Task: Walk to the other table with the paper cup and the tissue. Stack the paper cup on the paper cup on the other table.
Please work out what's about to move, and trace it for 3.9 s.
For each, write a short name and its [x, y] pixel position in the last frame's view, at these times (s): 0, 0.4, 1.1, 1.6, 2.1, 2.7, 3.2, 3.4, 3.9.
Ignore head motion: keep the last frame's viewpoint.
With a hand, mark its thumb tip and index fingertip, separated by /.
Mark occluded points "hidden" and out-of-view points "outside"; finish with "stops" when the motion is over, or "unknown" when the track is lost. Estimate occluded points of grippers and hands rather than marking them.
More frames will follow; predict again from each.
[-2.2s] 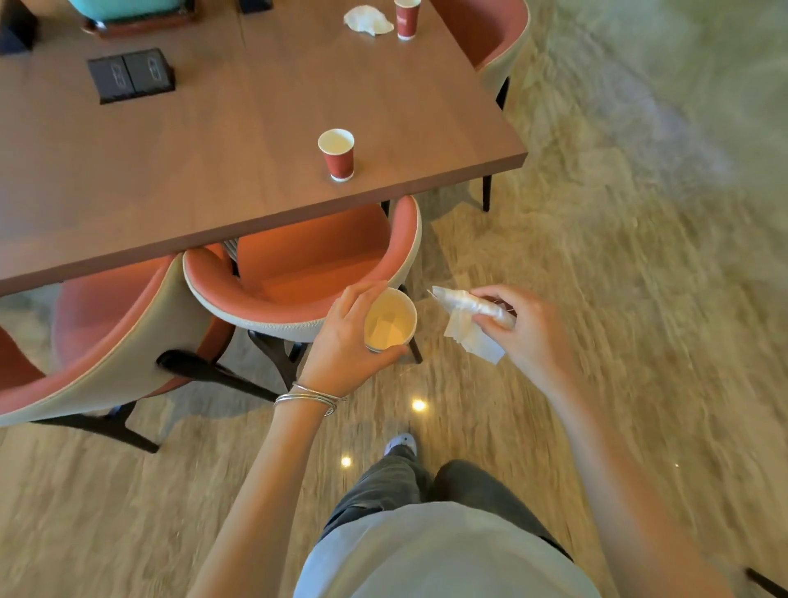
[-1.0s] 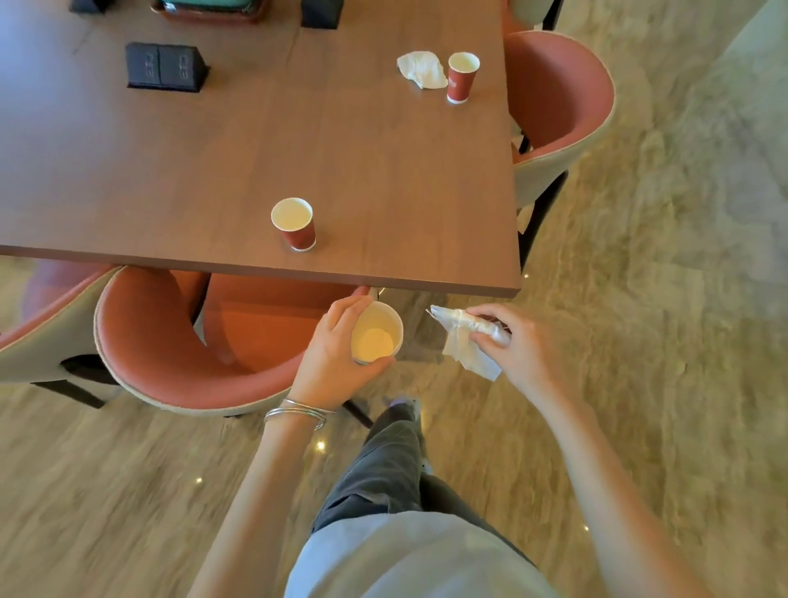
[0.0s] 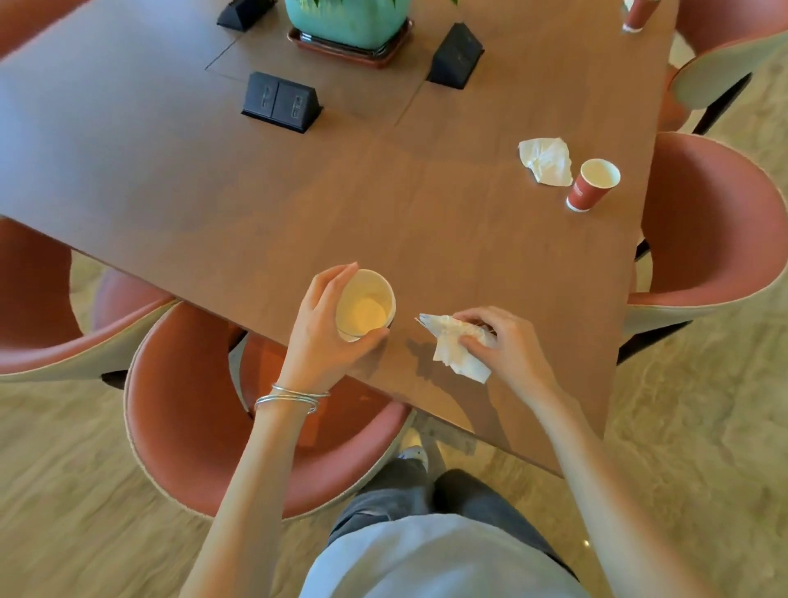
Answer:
red paper cup: [364, 305] [335, 302] [369, 324] [393, 342] [388, 357] [415, 362] [478, 356] [528, 372] [665, 391]
crumpled white tissue: [457, 344] [425, 311] [432, 326] [430, 340] [429, 348] [461, 378] [532, 356] [580, 365] [719, 376]
left hand: [386, 328]/[356, 263] [359, 320]/[323, 267] [388, 340]/[360, 298] [412, 361]/[387, 315] [405, 378]/[384, 328] [429, 387]/[418, 334] [492, 382]/[478, 321] [546, 399]/[523, 340] [694, 418]/[652, 356]
right hand: [463, 338]/[451, 318] [433, 303]/[419, 290] [437, 319]/[428, 306] [442, 333]/[435, 329] [425, 366]/[432, 344] [467, 384]/[467, 369] [544, 364]/[545, 343] [592, 371]/[592, 351] [737, 382]/[727, 359]

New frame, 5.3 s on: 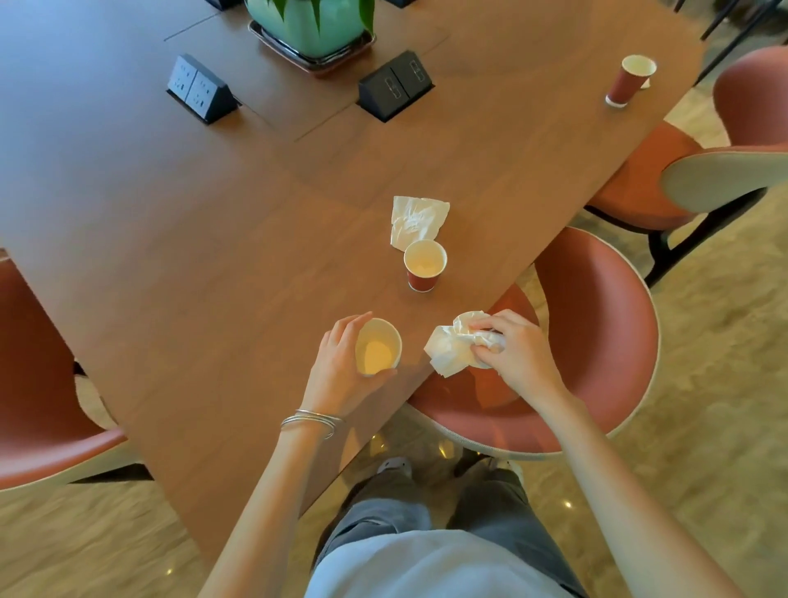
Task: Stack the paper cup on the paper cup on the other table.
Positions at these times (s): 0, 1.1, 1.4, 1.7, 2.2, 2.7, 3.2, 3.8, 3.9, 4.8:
red paper cup: [377, 348] [452, 317] [427, 257] [433, 228] [433, 245] [402, 244] [401, 251] [411, 299] [412, 300] [421, 304]
crumpled white tissue: [459, 344] [524, 300] [502, 263] [488, 231] [470, 223] [421, 223] [425, 251] [440, 302] [437, 308] [473, 288]
crumpled white tissue: [417, 219] [417, 219] [417, 219] [417, 219] [417, 219] [417, 219] [417, 219] [420, 270] [415, 280] hidden
left hand: [395, 371]/[370, 313] [479, 331]/[433, 285] [456, 273]/[412, 224] [461, 240]/[413, 198] [455, 252]/[415, 225] [423, 249]/[384, 225] [424, 256]/[383, 233] [436, 303]/[393, 277] [437, 306]/[394, 278] [444, 322]/[410, 275]
right hand: [475, 349]/[468, 326] [544, 296]/[526, 284] [520, 257]/[504, 245] [504, 222]/[489, 214] [486, 213]/[470, 206] [438, 206]/[423, 203] [427, 248]/[421, 238] [437, 311]/[431, 297] [435, 320]/[430, 304] [480, 286]/[471, 271]

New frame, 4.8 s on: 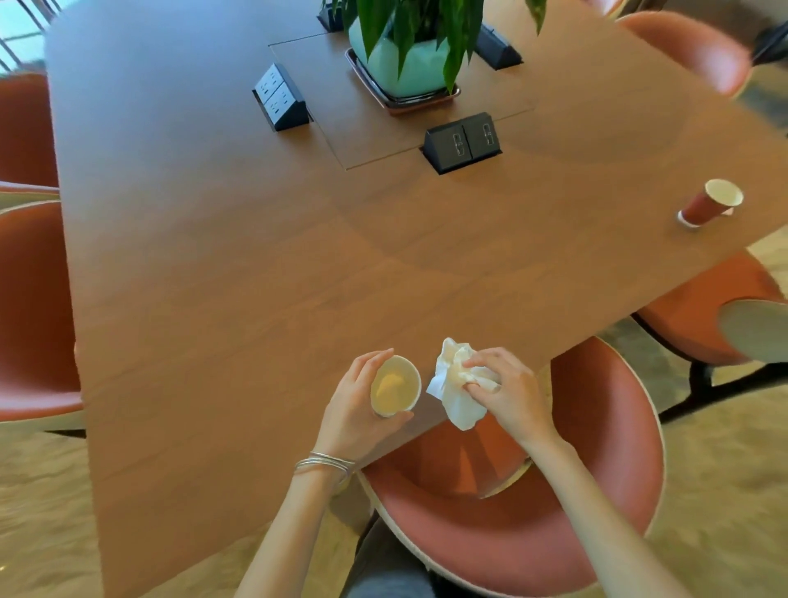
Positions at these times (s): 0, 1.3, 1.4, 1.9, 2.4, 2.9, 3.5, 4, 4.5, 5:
red paper cup: [395, 386] [700, 593] [723, 593] [753, 500] [758, 386] outside outside outside [769, 166] outside
crumpled white tissue: [459, 385] outside outside outside outside outside outside outside outside outside
left hand: [412, 415]/[395, 351] outside/[687, 539] outside/[710, 538] [785, 537]/[744, 453] [782, 417]/[749, 345] outside outside outside/[783, 169] [787, 181]/[760, 141] outside/[782, 111]
right hand: [469, 385]/[463, 366] outside outside outside outside outside outside outside outside outside

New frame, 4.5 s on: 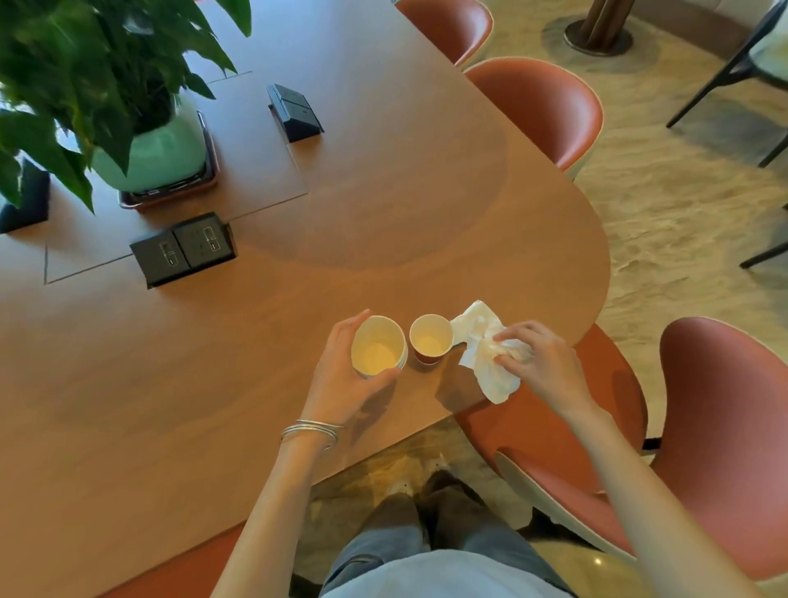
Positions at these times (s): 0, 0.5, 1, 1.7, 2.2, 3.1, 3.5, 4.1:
red paper cup: [378, 346] [423, 301] [438, 307] [424, 317] [401, 329] [399, 330] [403, 313] [412, 308]
crumpled white tissue: [494, 359] [505, 313] [497, 312] [472, 316] [456, 334] [450, 343] [468, 316] [486, 302]
left hand: [402, 368]/[372, 309] [448, 320]/[413, 264] [459, 329]/[433, 278] [442, 335]/[417, 291] [419, 349]/[393, 302] [418, 349]/[392, 306] [422, 330]/[394, 287] [436, 328]/[398, 277]
right hand: [496, 357]/[493, 342] [510, 310]/[504, 299] [500, 309]/[495, 298] [480, 314]/[472, 299] [458, 340]/[452, 323] [459, 349]/[447, 335] [473, 321]/[463, 304] [490, 306]/[483, 289]

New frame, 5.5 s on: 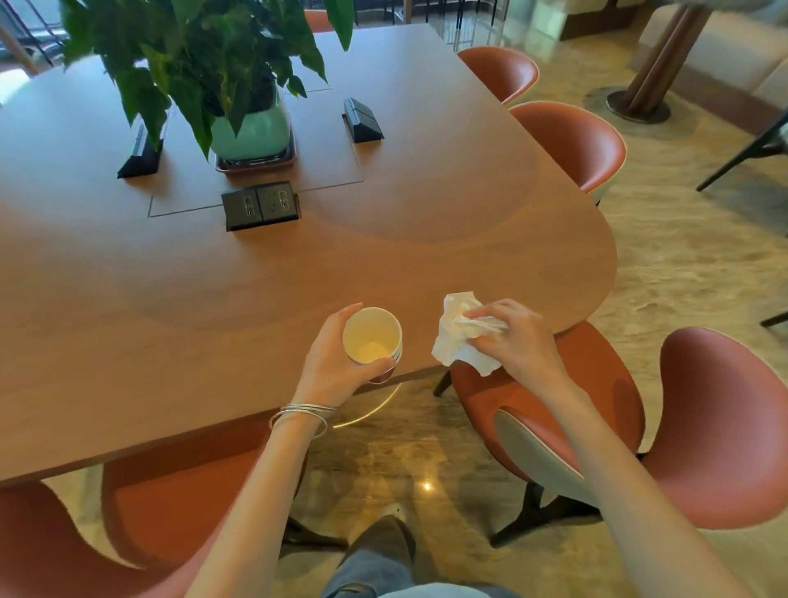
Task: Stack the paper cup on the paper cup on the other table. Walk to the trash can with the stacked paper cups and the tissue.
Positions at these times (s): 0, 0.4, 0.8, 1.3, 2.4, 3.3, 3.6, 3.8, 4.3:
red paper cup: [372, 338] [404, 416] [351, 566] outside hidden hidden hidden hidden hidden
red paper cup: [382, 372] [422, 458] outside outside hidden hidden hidden hidden hidden
crumpled white tissue: [465, 333] [510, 396] [490, 466] outside hidden hidden hidden hidden hidden
left hand: [394, 361]/[363, 304] [436, 442]/[383, 378] [402, 585]/[313, 514] outside unknown
right hand: [467, 335]/[464, 317] [514, 397]/[507, 375] [493, 471]/[477, 439] outside unknown

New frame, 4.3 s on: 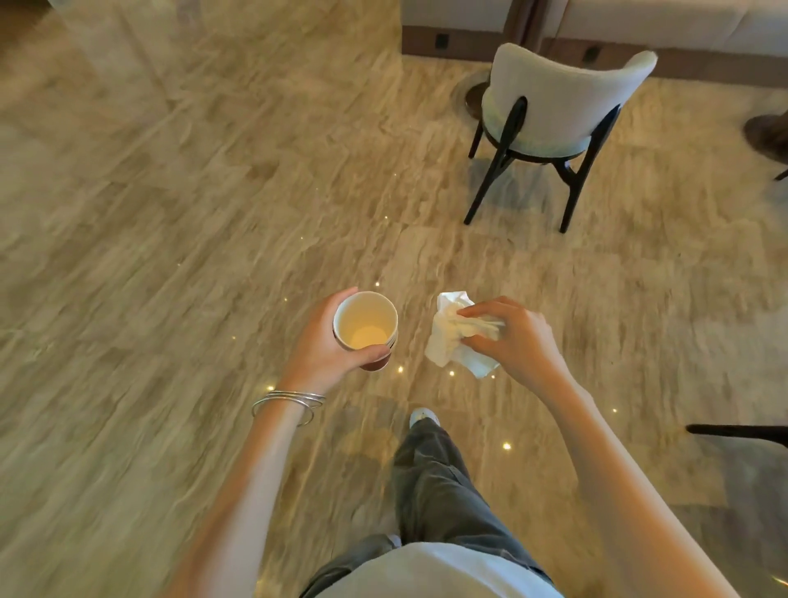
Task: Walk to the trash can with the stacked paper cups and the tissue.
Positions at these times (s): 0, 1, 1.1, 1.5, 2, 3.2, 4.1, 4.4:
red paper cup: [366, 323] [342, 93] [334, 74] [316, 34] outside outside outside outside
crumpled white tissue: [459, 334] [401, 92] [391, 73] [366, 36] outside outside outside outside
left hand: [389, 350]/[361, 289] [356, 105]/[334, 75] [347, 87]/[328, 58] [328, 45]/[312, 21] outside outside outside outside
right hand: [461, 339]/[458, 316] [400, 96]/[398, 81] [391, 77]/[388, 63] [366, 40]/[364, 26] outside outside outside outside

